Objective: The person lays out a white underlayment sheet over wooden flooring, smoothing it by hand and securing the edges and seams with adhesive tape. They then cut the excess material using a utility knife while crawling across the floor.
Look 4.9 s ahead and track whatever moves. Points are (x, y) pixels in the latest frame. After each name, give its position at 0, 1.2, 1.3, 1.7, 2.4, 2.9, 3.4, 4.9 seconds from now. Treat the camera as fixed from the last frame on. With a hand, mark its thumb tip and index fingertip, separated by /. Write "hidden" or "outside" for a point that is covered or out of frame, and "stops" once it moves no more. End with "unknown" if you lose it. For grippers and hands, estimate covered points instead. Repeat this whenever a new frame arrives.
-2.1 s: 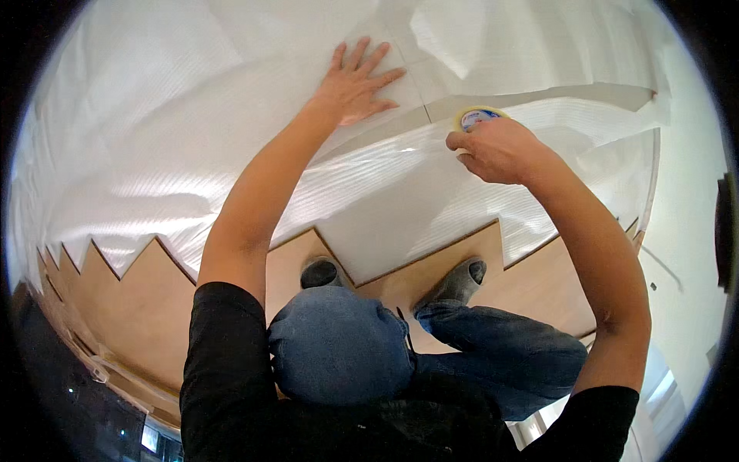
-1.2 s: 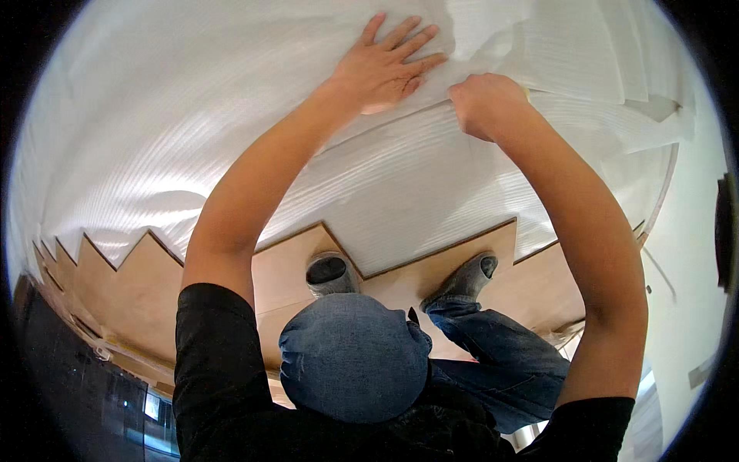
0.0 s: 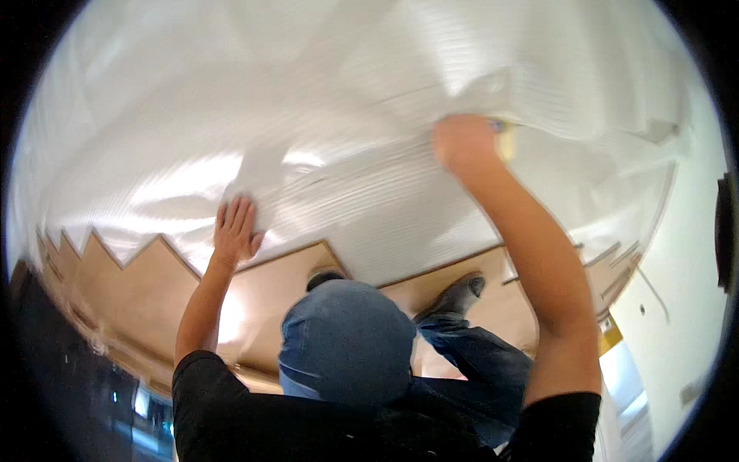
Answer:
roll of clear packing tape: (499, 139) (492, 132) (492, 132) (492, 132) (492, 132) (484, 156) (600, 117) (570, 114)
white foam underlayment sheet: (312, 81) outside outside outside outside stops
left hand: (259, 232)/(250, 204) (546, 53)/(560, 36) (550, 58)/(566, 46) (557, 92)/(575, 87) (561, 97)/(569, 104) (571, 103)/(577, 109) (570, 101)/(579, 108) (563, 86)/(579, 85)
right hand: (450, 139)/(452, 141) (559, 103)/(574, 107) (559, 109)/(575, 110) (565, 105)/(580, 108) (563, 114)/(574, 96) (503, 187)/(498, 168) (607, 149)/(601, 120) (548, 109)/(547, 101)

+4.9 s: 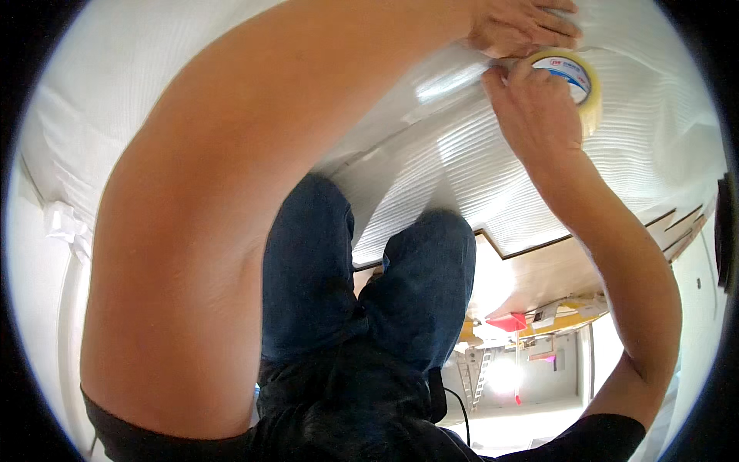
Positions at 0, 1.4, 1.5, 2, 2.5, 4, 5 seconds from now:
roll of clear packing tape: (565, 88) (548, 77) (531, 78) (543, 99) stops
white foam underlayment sheet: (127, 64) (127, 64) (127, 64) outside hidden hidden hidden
white foam underlayment sheet: (485, 179) (485, 179) (485, 179) (485, 179) (485, 179) (606, 127) (668, 128)
left hand: (535, 51)/(572, 40) (289, 232)/(281, 207) (282, 236)/(281, 217) unknown
right hand: (511, 93)/(510, 80) (485, 77)/(488, 78) (473, 88)/(475, 84) (665, 121)/(677, 117) unknown

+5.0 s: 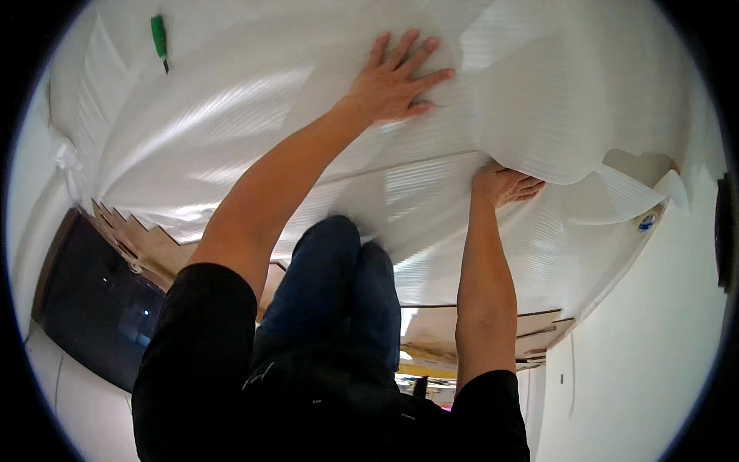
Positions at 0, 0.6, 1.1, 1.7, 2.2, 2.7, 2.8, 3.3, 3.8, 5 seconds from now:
roll of clear packing tape: (254, 214) (254, 214) (254, 214) (257, 225) (464, 195) (462, 170) (454, 169) (465, 169) (477, 169) (453, 169)
white foam underlayment sheet: (300, 87) outside stops
white foam underlayment sheet: (439, 231) (391, 211) stops
left hand: (428, 109)/(449, 76) (418, 132)/(408, 95) (313, 221)/(304, 214) (248, 171)/(230, 163) (241, 180)/(223, 170) (298, 135)/(286, 111) (351, 131)/(355, 99) unknown
right hand: (508, 153)/(543, 163) (529, 148)/(557, 159) (489, 183)/(505, 164) (267, 236)/(250, 220) (458, 217)/(457, 200) (453, 188)/(456, 175) (447, 185)/(455, 178) (444, 167)/(454, 169) (436, 161)/(440, 160) (424, 192)/(423, 169)

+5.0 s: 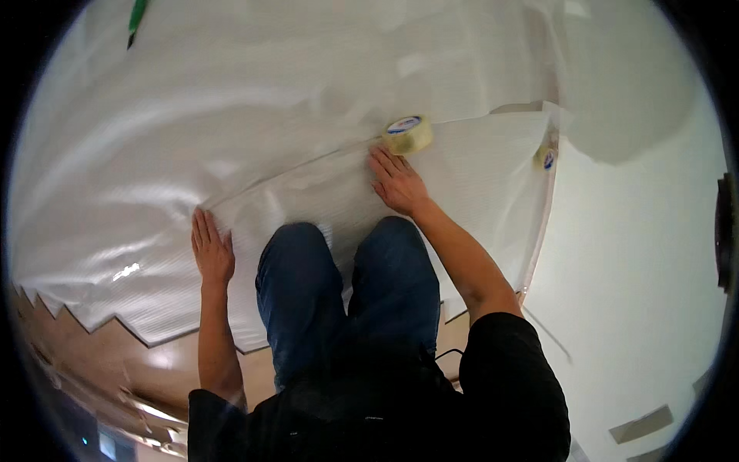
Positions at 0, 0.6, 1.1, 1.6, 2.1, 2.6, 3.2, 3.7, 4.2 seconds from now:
white foam underlayment sheet: (341, 208) (444, 192) (509, 191) (466, 175) (508, 194) (491, 161) (500, 149) (496, 154) (496, 154)
left hand: (226, 232)/(207, 211) (454, 62)/(461, 40) (464, 76)/(477, 61) (470, 80)/(482, 62) (472, 78)/(488, 62) (510, 83)/(520, 76) (512, 87)/(522, 83) (510, 100)/(522, 92) (502, 99)/(518, 97)
right hand: (376, 181)/(374, 157) (490, 122)/(508, 124) (479, 124)/(497, 124) (480, 124)/(499, 124) (484, 122)/(501, 124) (535, 110)/(542, 126) (540, 104)/(542, 106) (526, 98)/(539, 108) (517, 92)/(535, 90)

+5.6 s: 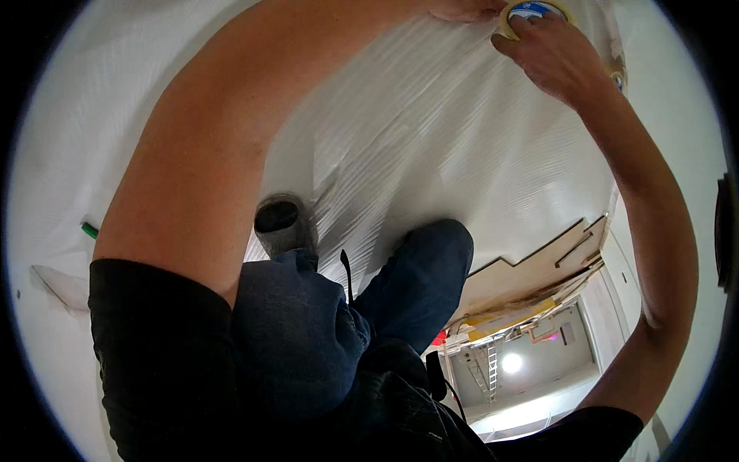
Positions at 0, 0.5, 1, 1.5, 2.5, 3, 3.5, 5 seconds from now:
roll of clear packing tape: (535, 20) (534, 35) (537, 38) (528, 24) (517, 21) stops
green utility knife: (90, 231) (90, 231) (90, 231) (90, 231) (200, 218) (184, 107) (184, 107) hidden
white foam underlayment sheet: (104, 104) (104, 104) (104, 104) (104, 104) (104, 104) (169, 34) outside hidden
left hand: (494, 14)/(514, 6) (491, 21)/(523, 9) (478, 59)/(518, 38) (335, 167)/(341, 123) (209, 223)/(209, 201) unknown
right hand: (523, 52)/(504, 36) (499, 51)/(495, 40) (485, 49)/(487, 53) (486, 42)/(484, 21) (430, 48)/(465, 26) (431, 60)/(465, 33) (415, 56)/(450, 27) (403, 64)/(419, 42)

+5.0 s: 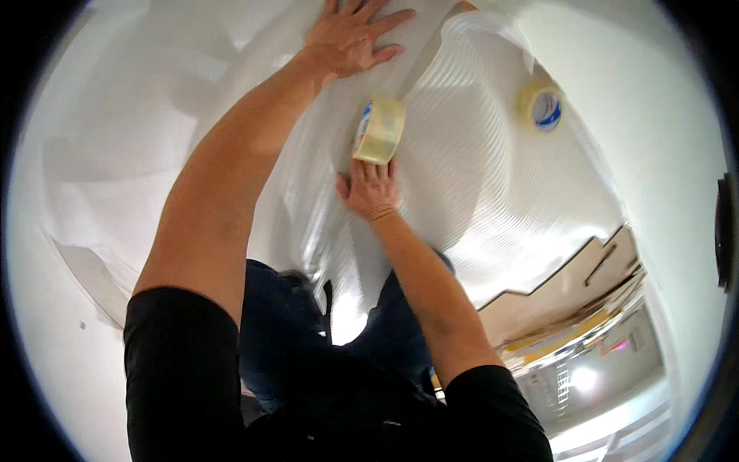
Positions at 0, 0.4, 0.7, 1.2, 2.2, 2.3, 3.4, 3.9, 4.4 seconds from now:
roll of clear packing tape: (379, 129) (379, 129) (379, 129) (379, 129) (379, 129) (379, 129) (435, 57) (439, 51) (433, 59)
white foam underlayment sheet: (173, 127) (316, 200) (316, 200) (316, 200) (299, 150) (297, 150) (296, 157) stops
white foam underlayment sheet: (485, 191) (446, 208) (462, 206) (446, 203) (448, 184) (446, 183) (396, 176) stops
left hand: (399, 49)/(410, 8) (395, 47)/(412, 9) (400, 49)/(418, 12) (400, 51)/(412, 16) (433, 53)/(454, 15) (433, 52)/(453, 13) (436, 48)/(463, 15) (438, 26)/(456, 1) (438, 26)/(456, 8)
right hand: (341, 175)/(351, 151) (419, 110)/(449, 76) (410, 92)/(440, 55) (421, 88)/(448, 57) (454, 50)/(477, 28) (456, 50)/(476, 31) (474, 57)/(483, 25) (451, 71)/(472, 14) (435, 85)/(468, 33)

